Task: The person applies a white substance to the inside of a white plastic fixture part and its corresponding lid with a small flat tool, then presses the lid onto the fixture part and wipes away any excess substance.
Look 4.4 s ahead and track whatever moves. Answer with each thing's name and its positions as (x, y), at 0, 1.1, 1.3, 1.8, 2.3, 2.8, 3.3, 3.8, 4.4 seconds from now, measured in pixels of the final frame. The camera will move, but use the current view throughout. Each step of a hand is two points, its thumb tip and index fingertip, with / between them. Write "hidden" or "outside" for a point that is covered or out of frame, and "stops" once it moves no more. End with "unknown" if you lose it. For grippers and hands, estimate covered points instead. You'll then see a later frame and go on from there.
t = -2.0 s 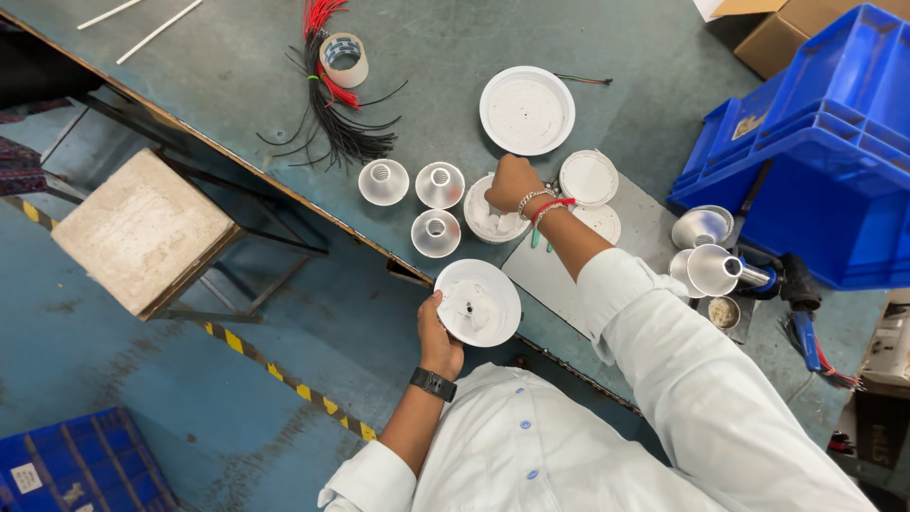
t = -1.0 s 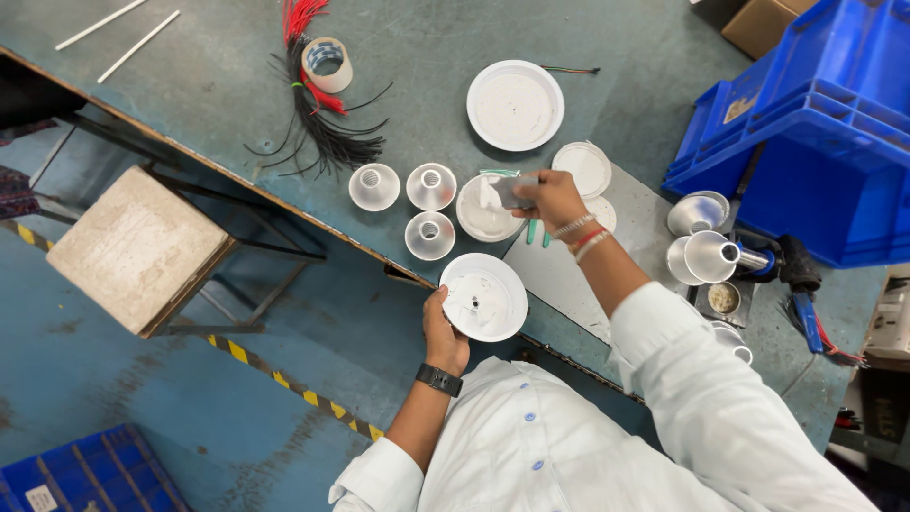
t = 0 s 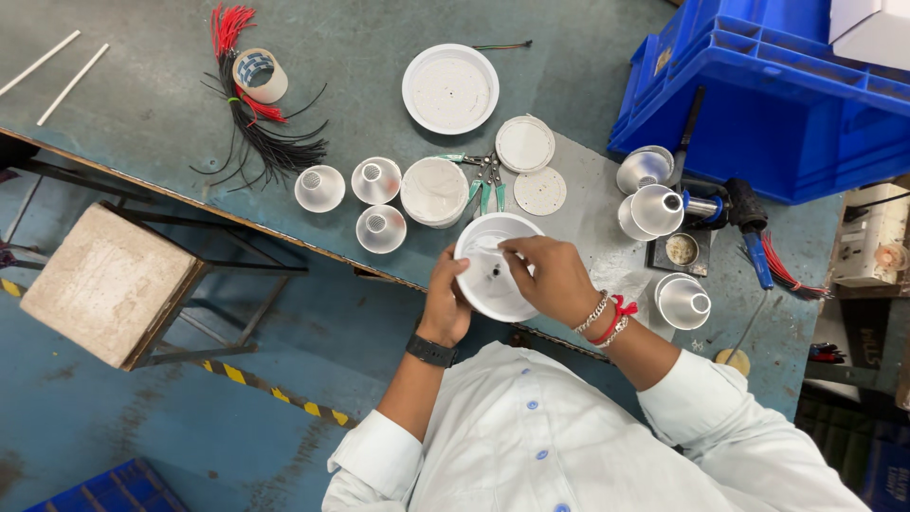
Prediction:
white plastic fixture dish with center hole: (502, 266) (510, 274) (510, 278) (513, 267) (528, 283) (552, 263) stops
small flat metal scraper: (495, 250) (508, 300) (534, 288) (530, 283) (595, 266) (632, 288) (699, 351) (694, 325) (460, 186)
flat round disc lid: (540, 191) (540, 191) (540, 191) (540, 191) (540, 191) (540, 191) (553, 195) (570, 185) (416, 311)
left hand: (456, 259)/(466, 242) (467, 252)/(473, 226) (470, 254)/(482, 228) (479, 252)/(490, 227) (492, 284)/(490, 259) (523, 272)/(513, 251) (575, 207)/(529, 181) (587, 200)/(528, 161) (398, 320)/(409, 276)
right hand: (507, 261)/(500, 248) (548, 315)/(516, 316) (579, 301)/(543, 308) (555, 300)/(524, 287) (599, 273)/(597, 258) (640, 294)/(636, 281) (707, 360)/(704, 340) (707, 335)/(704, 318) (462, 180)/(459, 166)

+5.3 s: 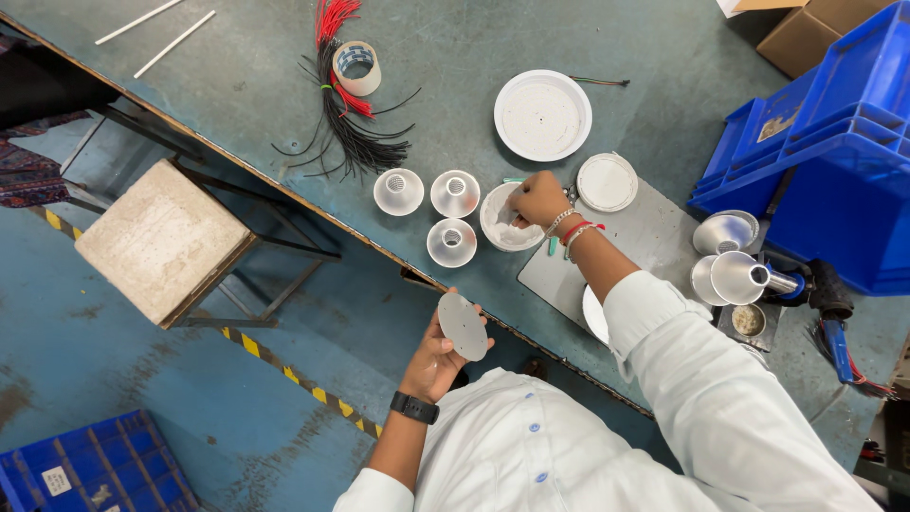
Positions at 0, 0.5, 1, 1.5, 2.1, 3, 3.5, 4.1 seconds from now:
small flat metal scraper: (510, 213) (561, 230) (616, 287) (644, 314) (657, 327) (639, 355) (627, 350) (627, 369)
flat round disc lid: (462, 326) (493, 313) (591, 315) (614, 315) (624, 326) (619, 321) (613, 323) (613, 330)
left hand: (452, 343)/(455, 290) (474, 321)/(491, 272) (562, 320)/(597, 271) (592, 324)/(603, 266) (606, 338)/(614, 276) (588, 308)/(617, 281) (582, 296)/(613, 285) (569, 289)/(624, 298)
right hand: (511, 202)/(516, 207) (578, 224)/(576, 217) (627, 291)/(622, 277) (652, 323)/(655, 311) (651, 336)/(647, 316) (667, 373)/(662, 360) (654, 379)/(649, 373) (671, 404)/(652, 396)

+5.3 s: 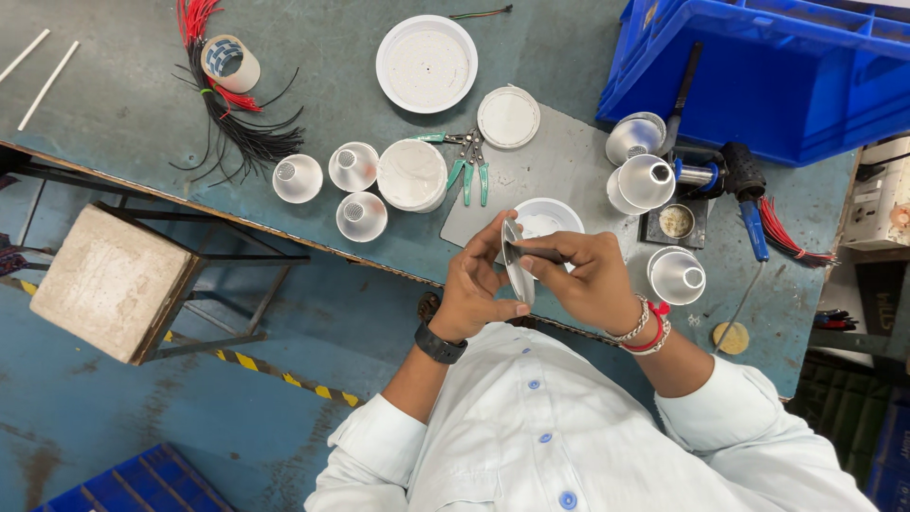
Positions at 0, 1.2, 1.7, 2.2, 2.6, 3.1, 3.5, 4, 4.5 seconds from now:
small flat metal scraper: (530, 252) (557, 254) (550, 246) (467, 185) (411, 179) (403, 174) (427, 153) (449, 235) (477, 254)
flat round disc lid: (516, 265) (492, 254) (484, 257) (423, 274) (407, 286) (411, 279) (405, 275) (432, 262) (455, 261)
left hand: (527, 310)/(507, 214) (512, 296)/(470, 210) (457, 261)/(460, 213) (430, 298)/(408, 239) (424, 308)/(386, 257) (425, 299)/(391, 251) (415, 294)/(385, 243) (419, 297)/(415, 219) (467, 308)/(436, 222)
right hand: (528, 262)/(521, 244) (567, 248)/(556, 233) (563, 237)/(551, 221) (473, 182)/(469, 174) (403, 161)/(407, 151) (395, 167)/(405, 167) (430, 148)/(434, 148) (459, 243)/(452, 230) (485, 262)/(476, 253)

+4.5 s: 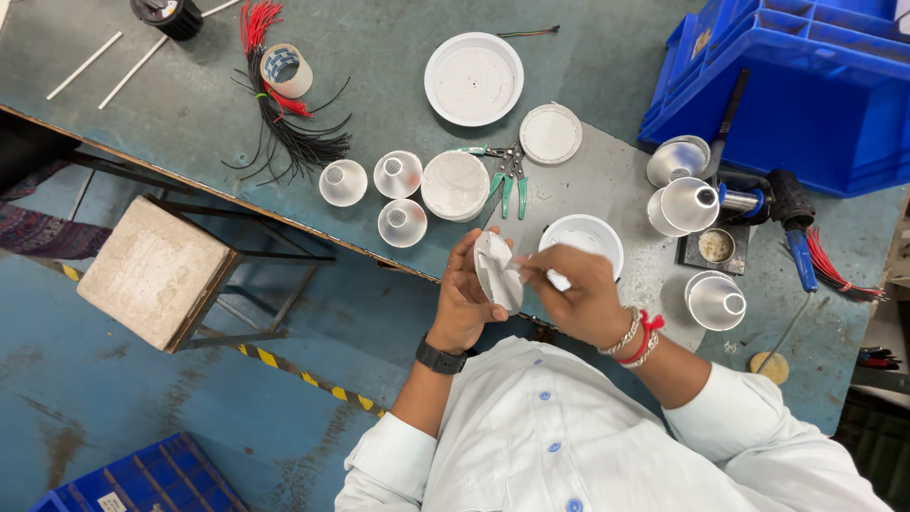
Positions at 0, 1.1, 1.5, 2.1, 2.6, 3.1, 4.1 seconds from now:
small flat metal scraper: (523, 266) (542, 289) (555, 260) (550, 274) (550, 272) (535, 279) (529, 280)
flat round disc lid: (498, 272) (514, 275) (526, 280) (522, 278) (513, 274) (520, 277) (520, 278)
left hand: (507, 318)/(480, 232) (531, 326)/(501, 235) (539, 329)/(517, 237) (532, 322)/(514, 232) (497, 294)/(513, 234) (493, 294)/(525, 244) (496, 293)/(531, 258)
right hand: (530, 275)/(523, 265) (552, 299)/(548, 288) (563, 266)/(563, 256) (548, 287)/(539, 270) (575, 282)/(567, 271) (562, 296)/(548, 286) (553, 304)/(543, 287)

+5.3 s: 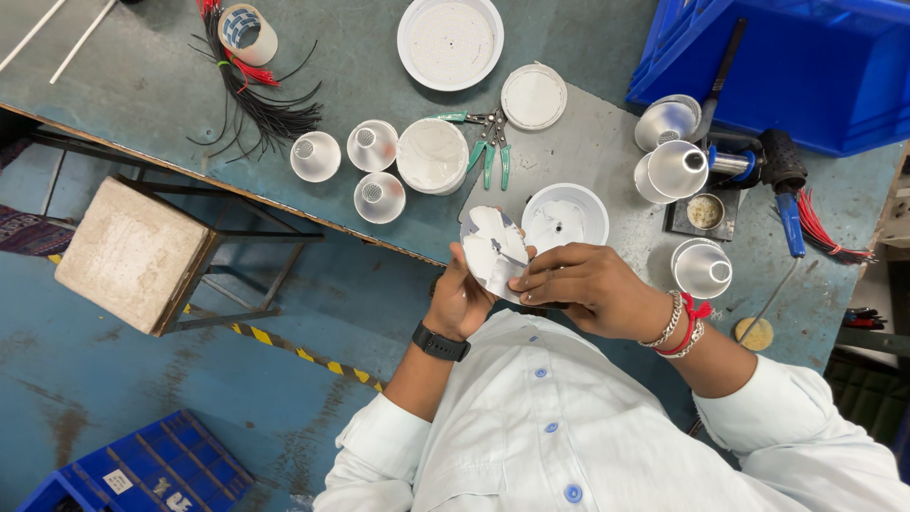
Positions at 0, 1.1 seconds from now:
small flat metal scraper: (516, 267) (527, 252)
right hand: (555, 302)/(525, 299) (567, 263)/(554, 250)

